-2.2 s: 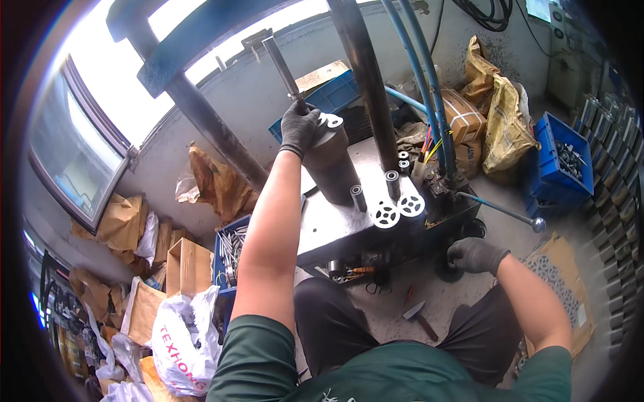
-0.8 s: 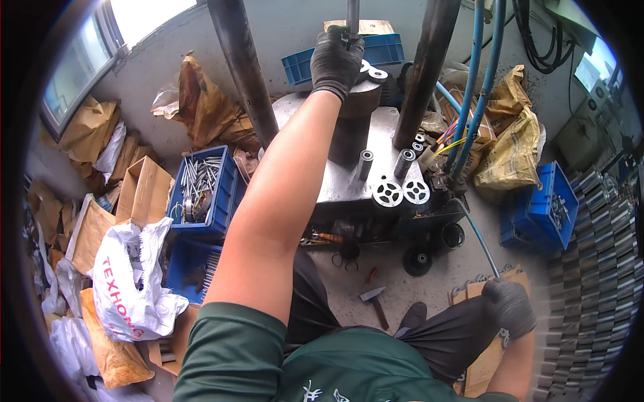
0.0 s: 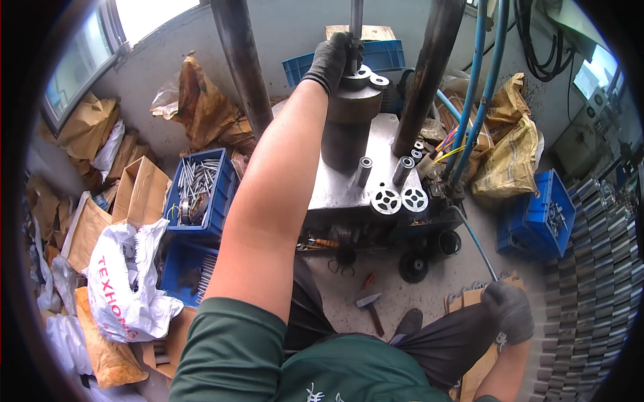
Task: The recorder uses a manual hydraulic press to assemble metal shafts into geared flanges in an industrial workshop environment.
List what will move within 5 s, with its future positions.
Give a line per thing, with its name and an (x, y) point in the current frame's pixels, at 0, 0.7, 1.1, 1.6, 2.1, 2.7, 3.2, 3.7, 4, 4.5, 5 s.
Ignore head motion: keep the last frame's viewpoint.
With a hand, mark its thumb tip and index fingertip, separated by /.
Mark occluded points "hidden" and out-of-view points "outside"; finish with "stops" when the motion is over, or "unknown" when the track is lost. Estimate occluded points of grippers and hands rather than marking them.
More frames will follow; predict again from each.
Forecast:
blue press lever with ball knob: (479, 247) (480, 248) (479, 247) (499, 206) (487, 234) (482, 244) (481, 240) (482, 243) (483, 242) (483, 240) (498, 206)
left hand: (345, 34)/(358, 43) (345, 37)/(360, 45) (345, 38)/(359, 47) (348, 41)/(355, 44) (348, 41)/(356, 39) (346, 45)/(356, 44) (347, 47)/(358, 47) (356, 40)/(359, 51) stops
right hand: (486, 297)/(489, 293) (486, 300)/(491, 295) (488, 297)/(489, 290) (545, 174)/(545, 171) (504, 275)/(501, 259) (495, 292)/(494, 282) (498, 287)/(496, 277) (494, 295)/(491, 282) (498, 290)/(494, 279) (504, 284)/(500, 270) (547, 174)/(547, 170)

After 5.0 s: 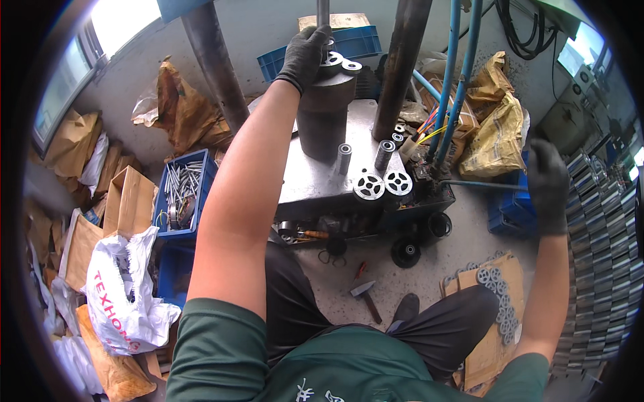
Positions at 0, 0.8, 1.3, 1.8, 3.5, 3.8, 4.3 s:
blue press lever with ball knob: (488, 185) (485, 160) (490, 166) (478, 208) (491, 217) stops
left hand: (326, 26)/(333, 36) (311, 28)/(308, 31) (327, 73)/(318, 60) (351, 156)/(353, 151) (341, 41)/(328, 39) (333, 49)/(327, 42) (335, 48)/(329, 43)
right hand: (536, 149)/(535, 145) (504, 90)/(519, 88) (529, 117)/(527, 110) (504, 222)/(507, 208) (395, 242)/(394, 231) (388, 246)/(387, 238) (356, 64)/(356, 55)

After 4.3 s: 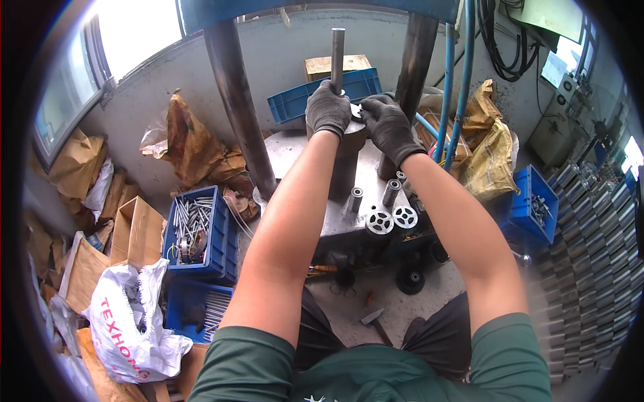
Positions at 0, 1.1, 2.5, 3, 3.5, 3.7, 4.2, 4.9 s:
blue press lever with ball knob: (515, 254) (515, 254) (489, 193) (491, 193) (491, 210) (489, 227) (484, 230) (480, 231)
long steel sleeve tube: (337, 58) (265, 83) (309, 39) (343, 26) (349, 29) (351, 33) (346, 33) (357, 40)
steel shaft with geared flange: (337, 103) (326, 95) (335, 84) (345, 81) (345, 77) (346, 76) (343, 77) (350, 80)
small steel washer: (358, 112) (354, 107) (352, 114) stops
left hand: (343, 94)/(337, 88) (323, 81)/(311, 81) (341, 71)/(335, 69) (361, 72)/(352, 67) (355, 66)/(344, 61) (357, 67)/(346, 59) (357, 68)/(341, 61) (364, 69)/(351, 61)
right hand: (363, 111)/(363, 102) (346, 114)/(354, 96) (501, 140)/(500, 134) (496, 141)/(499, 140) (511, 185)/(512, 181) (509, 228)/(510, 223) (499, 253)/(491, 239) (499, 260)/(496, 258)

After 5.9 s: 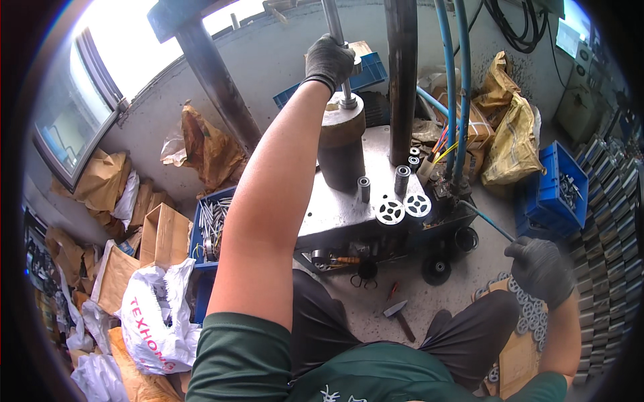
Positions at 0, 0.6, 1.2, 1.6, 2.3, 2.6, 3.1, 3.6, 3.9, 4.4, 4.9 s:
blue press lever with ball knob: (493, 225) (493, 236) (500, 200) (501, 189) (492, 228) (494, 233) (493, 234) (494, 230) (494, 230) (501, 182) (502, 172)
long steel sleeve tube: (333, 20) (335, 20) (332, 23) (336, 23) (332, 23) (335, 25) (336, 28) (337, 29) (337, 31) (337, 31) (311, 73)
steel shaft with geared flange: (346, 67) (348, 66) (346, 67) (348, 67) (345, 68) (348, 68) (348, 68) (348, 68) (349, 69) (350, 67) (347, 95)
small steel washer: (348, 104) (350, 103) (347, 102) (351, 102) (348, 103) (350, 103) (350, 102) (350, 103) (349, 103) (351, 101) (363, 152)
left hand: (350, 51)/(342, 49) (349, 51)/(341, 48) (348, 50)/(341, 48) (355, 55)/(345, 50) (351, 53)/(340, 50) (352, 52)/(343, 50) (352, 51)/(344, 50) (355, 55)/(343, 53) (351, 53)/(343, 52) (355, 52)/(345, 50) (352, 79)/(347, 75)
right hand: (518, 261)/(513, 254) (510, 294)/(508, 289) (533, 171)/(535, 158) (534, 146)/(536, 117) (514, 270)/(510, 261) (511, 284)/(508, 275) (510, 286)/(507, 278) (513, 272)/(509, 265) (514, 275)/(509, 267) (531, 121)/(530, 115) (519, 109)/(524, 111)

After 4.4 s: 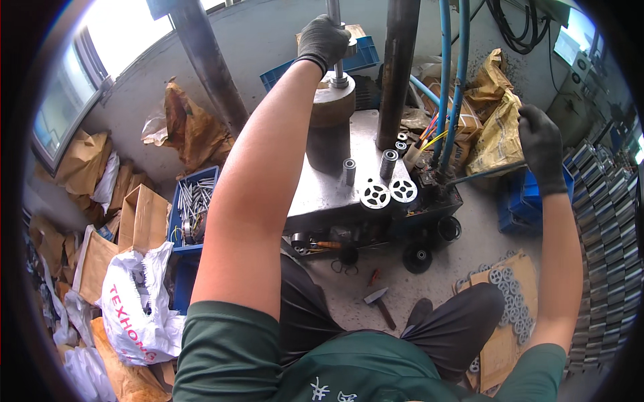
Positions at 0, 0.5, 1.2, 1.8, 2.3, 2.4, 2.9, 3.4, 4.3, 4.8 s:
blue press lever with ball knob: (488, 173) (489, 164) (493, 210) stops
long steel sleeve tube: (333, 11) (302, 50) (288, 174) (298, 182) stops
steel shaft with geared flange: (342, 48) (337, 75) (332, 192) (350, 225) (380, 250) (397, 255) (524, 338) outside hidden hidden
small steel washer: (340, 82) (349, 134) (359, 210) (370, 253) hidden hidden hidden hidden hidden hidden
left hand: (349, 34)/(338, 31) (345, 59)/(340, 54) (331, 180)/(334, 175) (327, 194)/(354, 204) (382, 244)/(386, 228) (372, 232)/(377, 221) (371, 275)/(378, 270) (358, 293)/(370, 289) (367, 301)/(374, 294) (331, 299)/(332, 291)
right hand: (524, 116)/(522, 110) (512, 103)/(516, 106) (529, 223)/(532, 212) (398, 254)/(397, 247) (398, 242)/(380, 249) (418, 237)/(400, 240) (529, 340)/(525, 333) outside outside (471, 291)/(469, 283)

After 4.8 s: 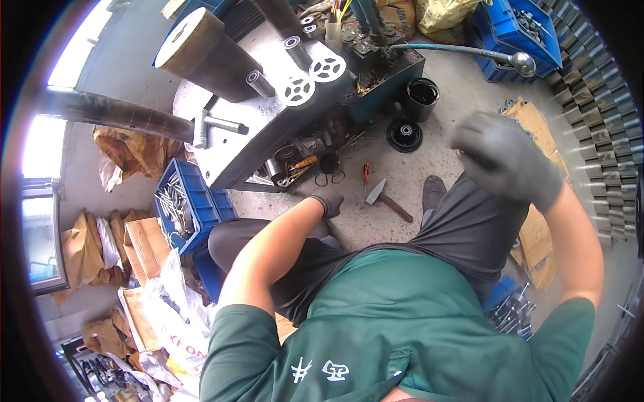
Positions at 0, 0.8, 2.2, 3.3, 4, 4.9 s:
left hand: (336, 213)/(335, 204) (362, 139)/(372, 139) (373, 162)/(379, 165) (195, 19)/(198, 10) (247, 225)/(243, 218) (377, 302)/(375, 298)
right hand: (470, 157)/(462, 146) (416, 131)/(414, 130) (406, 125)/(400, 121) (397, 118)/(391, 113) (411, 110)/(401, 100) (433, 104)/(428, 102)

